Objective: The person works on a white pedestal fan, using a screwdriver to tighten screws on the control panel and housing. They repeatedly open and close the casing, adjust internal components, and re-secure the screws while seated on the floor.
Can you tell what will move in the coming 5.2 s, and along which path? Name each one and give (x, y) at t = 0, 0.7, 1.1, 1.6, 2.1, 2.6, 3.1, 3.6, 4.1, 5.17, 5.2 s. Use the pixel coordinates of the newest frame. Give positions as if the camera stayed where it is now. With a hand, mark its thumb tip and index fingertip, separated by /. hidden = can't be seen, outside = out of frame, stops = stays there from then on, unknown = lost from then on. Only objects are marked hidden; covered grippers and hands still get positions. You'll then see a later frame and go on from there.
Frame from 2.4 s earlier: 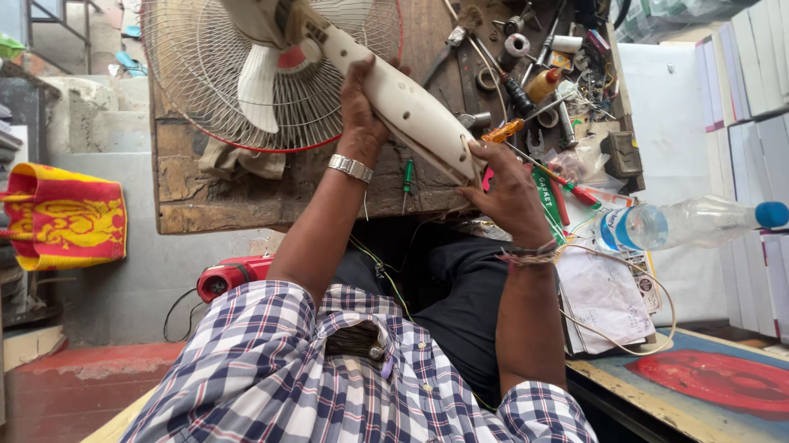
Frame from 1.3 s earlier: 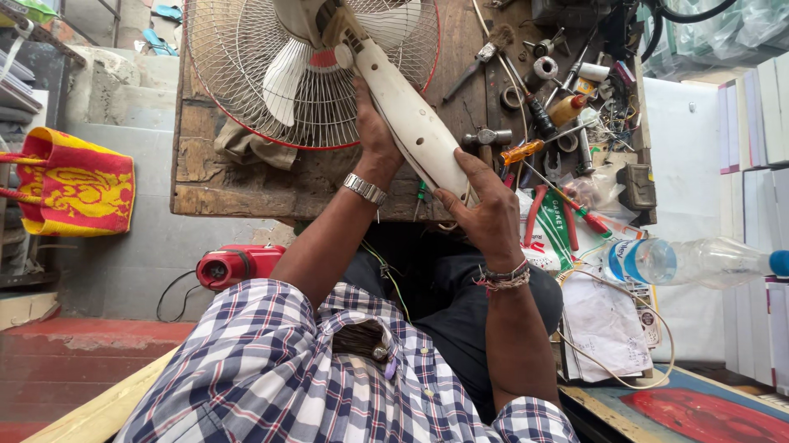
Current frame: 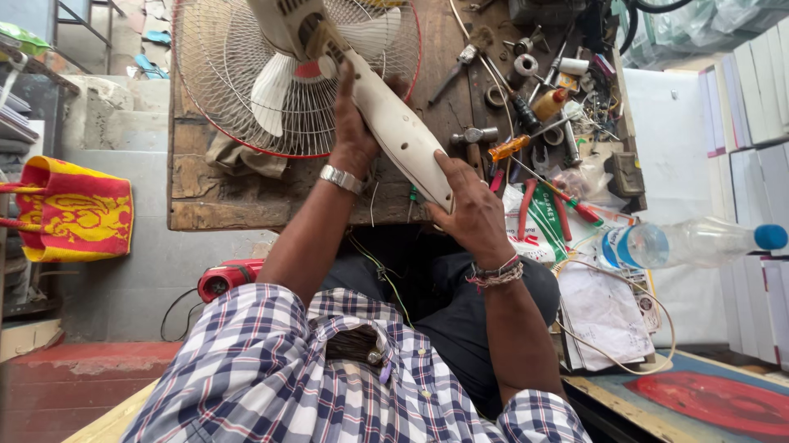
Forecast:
white pedestal fan with red-rimmed cage: (349, 64) (413, 83) (443, 83) (436, 93) (441, 93) (450, 82) (480, 78) (485, 93) (487, 74) stops
khaki cloth rag: (247, 156) (247, 156) (247, 156) (247, 156) (247, 156) (247, 156) (315, 133) (346, 149) (370, 173) (389, 159) (395, 153)
left hand: (347, 69)/(379, 74) (426, 113)/(435, 110) (443, 111)/(457, 114) (407, 123)/(441, 138) (433, 122)/(439, 120) (478, 108)/(471, 94) (364, 146)/(345, 127) (389, 158)/(393, 143) (381, 164)/(385, 155) (214, 274)/(227, 281) (212, 272)/(223, 278)
right hand: (426, 209)/(441, 150) (419, 261)/(457, 208) (401, 256)/(452, 201) (404, 243)/(452, 198) (412, 245)/(458, 200) (495, 220)/(528, 174) (550, 199)/(589, 171) (531, 208)/(554, 195) (395, 182)/(398, 146) (476, 179)/(476, 164) (485, 180)/(486, 165)

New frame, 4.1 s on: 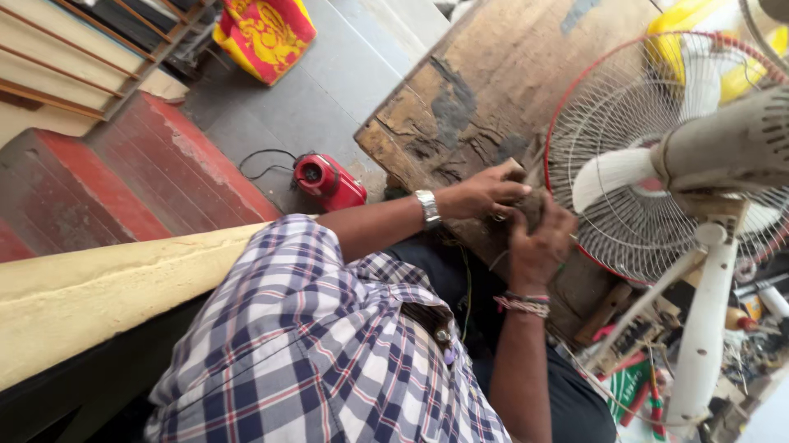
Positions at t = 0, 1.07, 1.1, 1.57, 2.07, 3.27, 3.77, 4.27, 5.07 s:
white pedestal fan with red-rimmed cage: (703, 215) (703, 215) (703, 215) (703, 215) (703, 215) (665, 202) (658, 185) (653, 192) (656, 193)
khaki cloth rag: (524, 199) (570, 210) (581, 212) (701, 414) outside outside stops
left hand: (524, 192)/(528, 186) (319, 147)/(320, 158) (320, 144)/(319, 154) (331, 129)/(325, 139) (330, 92)/(324, 97) (609, 285)/(601, 259) (600, 242)/(618, 262) (589, 239)/(622, 263) (611, 234)/(638, 265)
right hand: (514, 211)/(549, 190) (592, 276)/(607, 268) (599, 284)/(614, 276) outside outside (636, 357)/(674, 371) (614, 354)/(654, 368) (593, 352)/(638, 364) (597, 354)/(643, 365)

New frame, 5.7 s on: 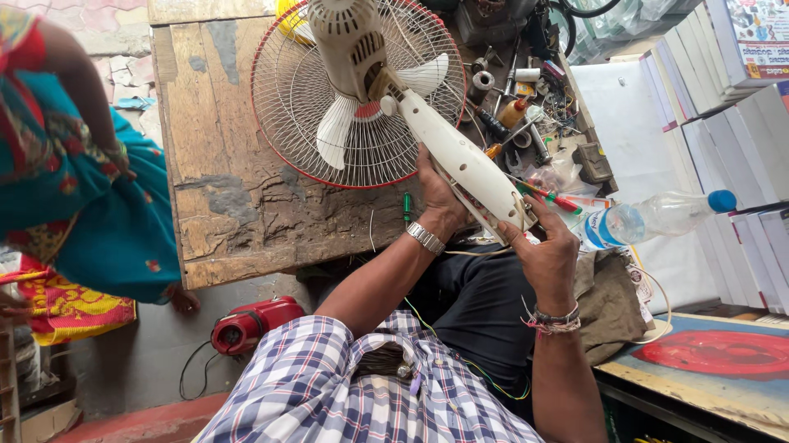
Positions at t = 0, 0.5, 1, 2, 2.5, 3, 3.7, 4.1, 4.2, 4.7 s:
white pedestal fan with red-rimmed cage: (394, 98) (394, 97) (396, 96) (391, 102) (373, 113) (382, 120) (429, 115) (423, 119) (421, 118) (379, 121)
left hand: (420, 144)/(456, 141) (419, 149)/(451, 142) (420, 144)/(454, 138) (398, 141)/(448, 139) (371, 143)/(413, 140) (373, 141)/(414, 141) (414, 127)/(447, 140) (405, 127)/(441, 141) (400, 128)/(436, 141) (374, 224)/(334, 158)
right hand: (501, 224)/(527, 196) (501, 220)/(527, 192) (503, 218)/(527, 189) (480, 239)/(503, 211) (415, 247)/(442, 186) (418, 258)/(440, 204) (411, 269)/(455, 214) (434, 248)/(419, 229) (431, 247)/(416, 227) (341, 258)/(341, 230)

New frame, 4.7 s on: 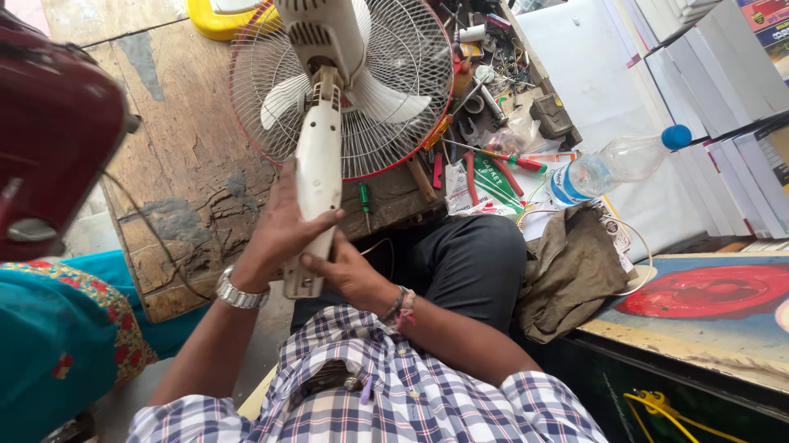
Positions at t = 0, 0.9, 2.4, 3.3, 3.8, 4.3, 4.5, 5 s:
white pedestal fan with red-rimmed cage: (328, 108) (303, 108) (299, 112) (302, 113) (306, 117) (317, 112) (317, 109) (346, 112)
left hand: (339, 217)/(287, 156) (290, 262)/(241, 188) (280, 266)/(235, 191) (294, 267)/(248, 192) (318, 276)/(262, 203) (277, 251)/(327, 243) (284, 253)/(325, 240) (326, 227)/(365, 217)
right hand: (311, 259)/(311, 229) (318, 177)/(282, 182) (317, 173)/(281, 174) (322, 166)/(279, 167) (332, 163)/(279, 163) (317, 166)/(284, 159) (319, 165)/(288, 160) (370, 292)/(357, 230)

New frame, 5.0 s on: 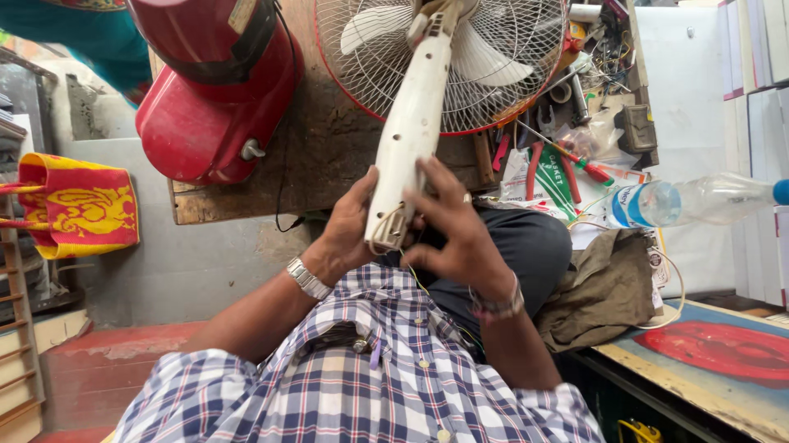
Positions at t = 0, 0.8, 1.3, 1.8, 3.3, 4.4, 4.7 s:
white pedestal fan with red-rimmed cage: (434, 52) (441, 65) (441, 61) (444, 47) (450, 52) (478, 55) (479, 55)
left hand: (373, 171)/(413, 173) (388, 158)/(431, 164) (388, 156)/(430, 162) (386, 155)/(430, 161) (402, 165)/(431, 160) (472, 124)/(483, 94) (461, 125)/(482, 101)
right hand: (402, 250)/(409, 184) (402, 239)/(409, 197) (404, 238)/(409, 197) (404, 235)/(406, 198) (411, 265)/(423, 205) (479, 235)/(517, 192) (488, 234)/(526, 191)

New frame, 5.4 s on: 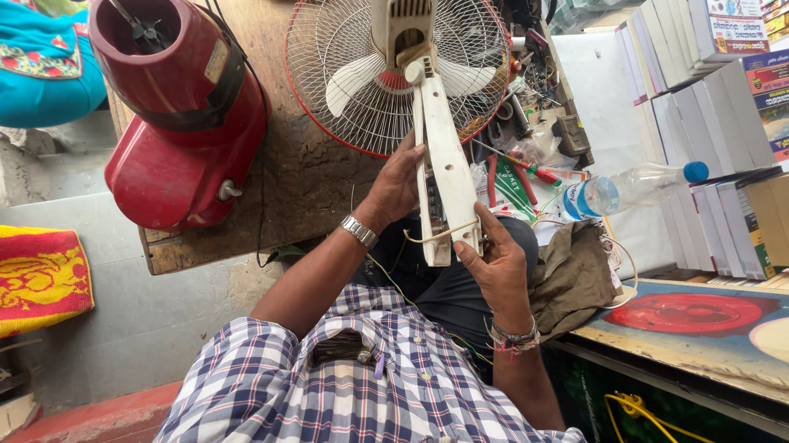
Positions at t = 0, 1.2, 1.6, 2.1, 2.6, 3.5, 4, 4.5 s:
left hand: (420, 148)/(430, 124) (438, 134)/(451, 113) (440, 129)/(442, 110) (440, 129)/(441, 106) (444, 132)/(435, 109) (409, 123)/(436, 119) (410, 125)/(435, 119) (414, 115)/(425, 103)
right hand: (455, 245)/(476, 203) (484, 228)/(509, 185) (486, 230)/(510, 182) (484, 232)/(510, 183) (480, 237)/(507, 188) (430, 248)/(471, 199) (435, 261)/(466, 202) (472, 247)/(468, 194)

